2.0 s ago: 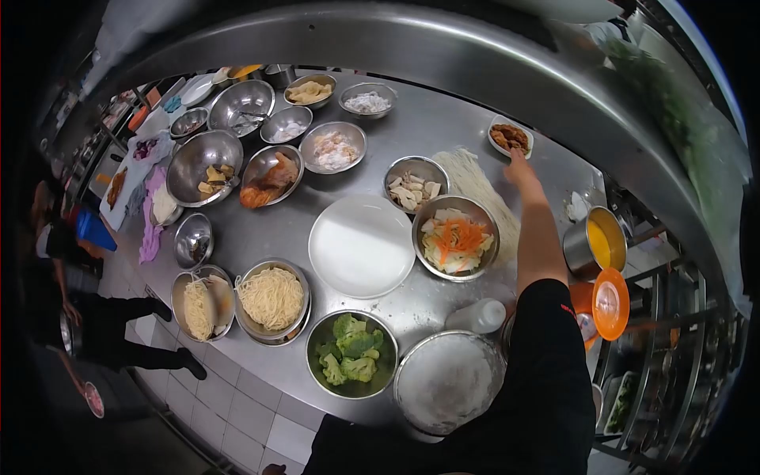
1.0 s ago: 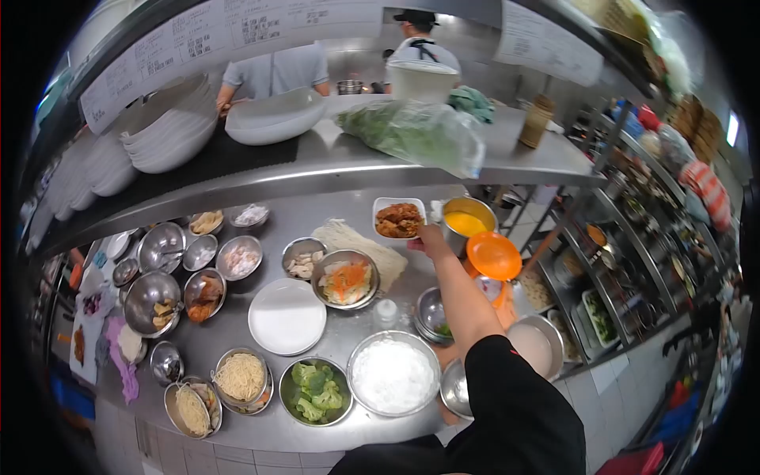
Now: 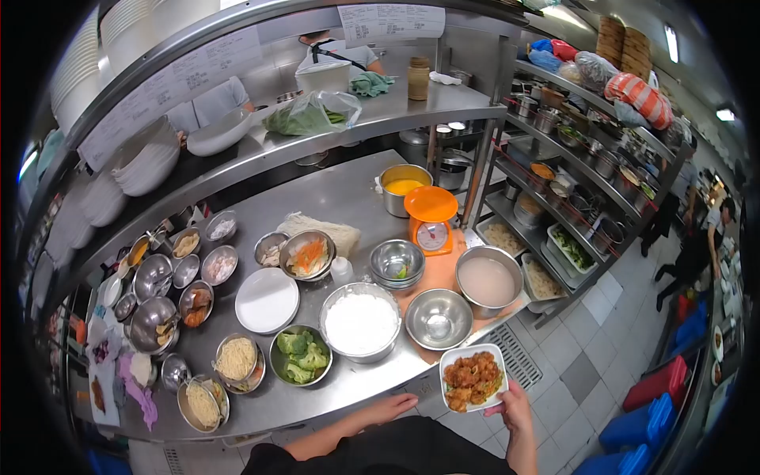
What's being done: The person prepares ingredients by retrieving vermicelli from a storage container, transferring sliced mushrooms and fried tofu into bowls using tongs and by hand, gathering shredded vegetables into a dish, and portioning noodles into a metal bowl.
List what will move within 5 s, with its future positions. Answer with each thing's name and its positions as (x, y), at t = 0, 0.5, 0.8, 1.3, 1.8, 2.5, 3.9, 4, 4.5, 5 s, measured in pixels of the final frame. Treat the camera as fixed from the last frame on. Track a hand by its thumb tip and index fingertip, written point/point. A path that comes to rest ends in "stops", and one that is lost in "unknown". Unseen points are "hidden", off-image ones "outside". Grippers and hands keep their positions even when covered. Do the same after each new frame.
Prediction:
white square dish of fried chicken: (474, 378) (484, 380) (501, 377) (524, 400) (513, 410) (514, 387) hidden hidden hidden hidden
left hand: (413, 397)/(413, 396) (490, 408)/(503, 372) (509, 397)/(521, 372) (514, 373)/(515, 368) (514, 376)/(513, 383) (521, 337)/(523, 338) (330, 381)/(331, 388) (304, 375)/(306, 382) (250, 390)/(256, 396) (205, 391)/(207, 393)
right hand: (499, 393)/(492, 380) (506, 395)/(499, 380) (516, 399)/(514, 382) (529, 427)/(532, 414) (503, 429)/(512, 425) (493, 392)/(503, 397) (403, 333)/(403, 335) (385, 337)/(390, 341) (317, 316)/(319, 319) (229, 307)/(232, 311)

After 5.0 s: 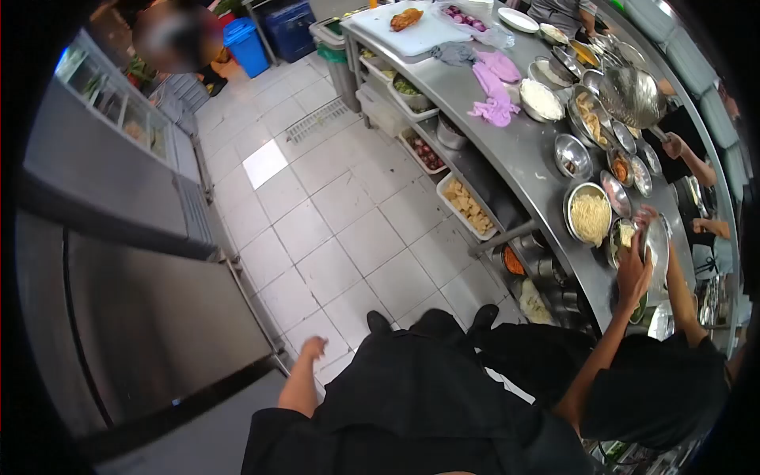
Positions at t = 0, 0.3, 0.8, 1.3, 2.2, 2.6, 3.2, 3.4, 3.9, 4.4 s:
translucent plastic vermicelli container: (380, 113) (380, 113) (380, 113) (380, 113) (380, 113) (380, 113) (380, 113) (380, 113) (380, 113) (353, 125)
bundle of vermicelli: hidden hidden hidden hidden hidden (370, 112) (362, 100) (363, 97) (346, 97) (342, 107)
left hand: (328, 344)/(327, 339) (323, 186)/(321, 191) (355, 117)/(354, 125) (368, 86)/(365, 101) (355, 104)/(355, 99) (355, 107)/(352, 100) (351, 85)/(351, 90) (346, 88)/(346, 93) (337, 94)/(341, 98) (330, 104)/(333, 107)
right hand: (474, 326)/(471, 330) (452, 255)/(450, 259) (381, 109)/(385, 108) (374, 102)/(382, 92) (360, 99)/(374, 103) (374, 111)/(381, 112) (363, 97)/(368, 103) (359, 97)/(370, 96) (370, 95)/(370, 103) (392, 101)/(387, 100)

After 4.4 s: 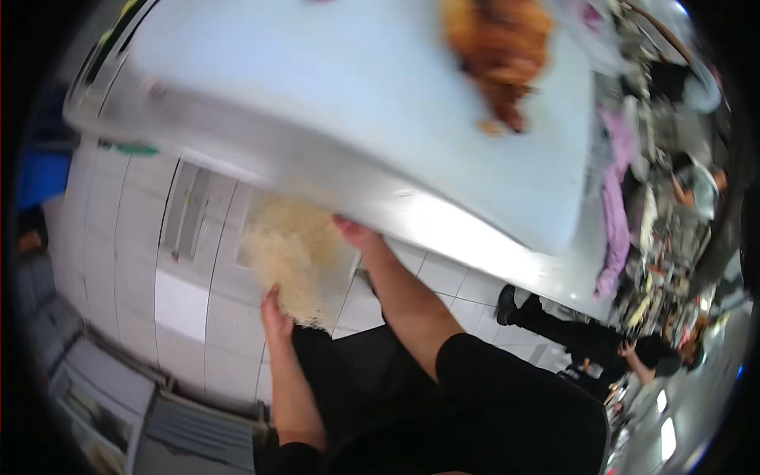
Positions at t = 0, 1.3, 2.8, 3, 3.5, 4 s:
translucent plastic vermicelli container: (303, 243) (577, 429) hidden hidden hidden hidden
bundle of vermicelli: (289, 261) (558, 414) (664, 210) stops
small steel bowl: hidden hidden (656, 297) (656, 297) (654, 295) (663, 326)
left hand: (275, 284)/(277, 275) (566, 416)/(560, 408) (539, 343)/(532, 341) (545, 336)/(538, 332) (548, 333)/(543, 330) (536, 334)/(529, 335)
right hand: (364, 192)/(349, 190) (560, 429)/(562, 415) (673, 219)/(666, 219) (676, 248)/(675, 243) (652, 291)/(651, 290) (657, 329)/(658, 328)

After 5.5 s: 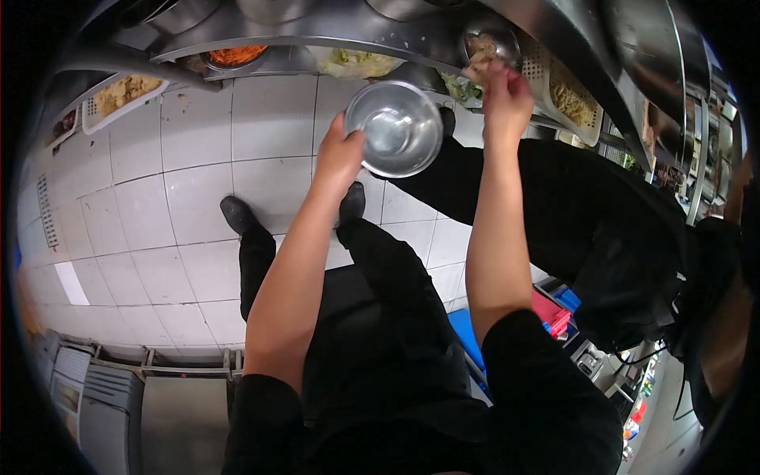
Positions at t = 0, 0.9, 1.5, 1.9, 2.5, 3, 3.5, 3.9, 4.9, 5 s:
small steel bowl: (393, 128) (394, 121) (400, 117) (388, 115) (392, 71) (378, 77) (364, 68) (276, 86) (250, 75) (247, 77)
small slices of meat: (480, 62) (370, 120) (385, 120) (373, 115) (375, 73) (363, 68) (346, 58) (264, 75) (244, 59) (242, 61)
pale round slices: hidden hidden hidden hidden (429, 1) (385, 72) (365, 66) (278, 83) hidden hidden
pale sliced strips: hidden hidden hidden hidden hidden hidden hidden outside (257, 78) (254, 79)
left hand: (361, 130)/(351, 112) (359, 117)/(350, 89) (370, 115)/(361, 93) (359, 116)/(349, 98) (361, 68)/(352, 58) (346, 79)/(338, 66) (331, 71)/(321, 59) (250, 100)/(245, 84) (224, 91)/(226, 73) (221, 92)/(224, 72)
right hand: (494, 58)/(493, 69) (397, 125)/(386, 109) (464, 94)/(461, 87) outside outside outside outside outside outside outside

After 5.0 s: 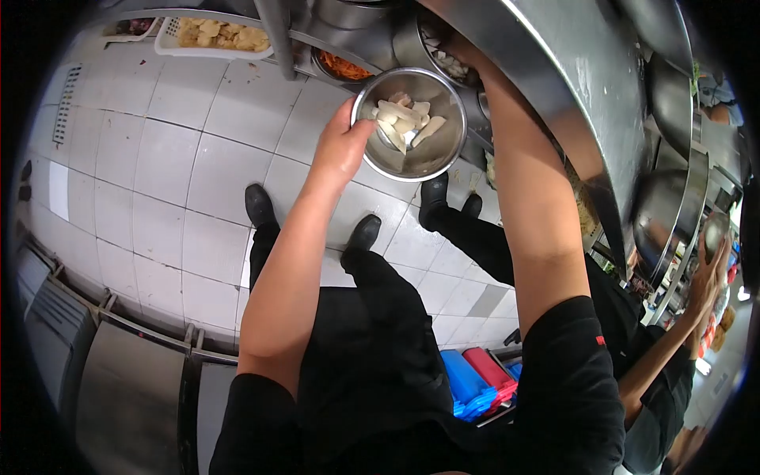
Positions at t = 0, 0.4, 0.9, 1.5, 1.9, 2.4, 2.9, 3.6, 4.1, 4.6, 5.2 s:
small steel bowl: (408, 123) (403, 123) (383, 174) (358, 229) (366, 201) (367, 183) (366, 174) (391, 267) hidden hidden hidden
pale sliced strips: (404, 123) (398, 122) (381, 174) (357, 228) (363, 200) (363, 182) (363, 174) hidden hidden hidden hidden
left hand: (373, 117)/(373, 95) (370, 120)/(368, 99) (349, 170)/(347, 146) (335, 231)/(333, 217) (340, 201)/(337, 186) (344, 183)/(339, 165) (345, 173)/(342, 156) (329, 229)/(330, 195) unknown
right hand: (431, 12)/(439, 9) (487, 64)/(484, 70) (463, 173)/(456, 178) (584, 93)/(586, 88) (583, 94)/(585, 90) (577, 87)/(581, 83) (594, 116)/(599, 113) (432, 354)/(428, 287) unknown

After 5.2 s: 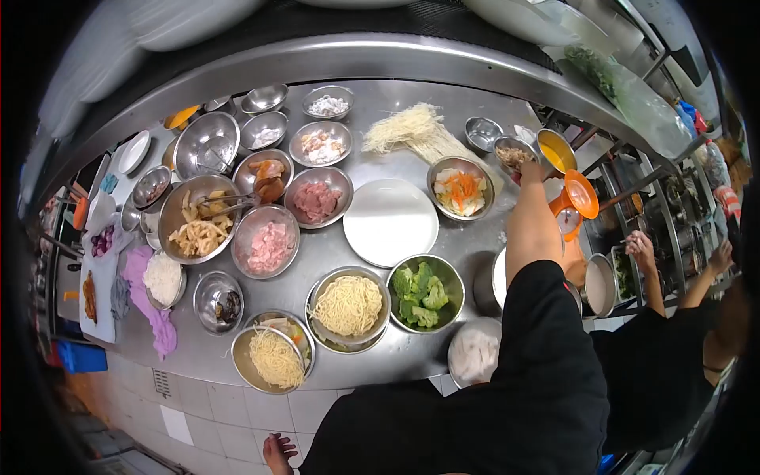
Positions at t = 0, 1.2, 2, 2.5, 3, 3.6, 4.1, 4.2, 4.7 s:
empty white square dish: hidden hidden hidden (135, 324) (184, 336) stops
large steel bowl of fried tofu and battered pieces: (198, 218) (198, 218) (198, 218) (198, 218) (198, 218) (200, 217) (162, 243) (150, 254) (130, 288)
metal tongs: (228, 204) (228, 204) (228, 204) (228, 204) (227, 204) (216, 205) (162, 262) (155, 275) (168, 343)
clump of battered fried pieces: hidden hidden hidden hidden hidden hidden (156, 266) (139, 279) (151, 337)
right hand: (524, 158)/(522, 158) (259, 333)/(261, 312) unknown

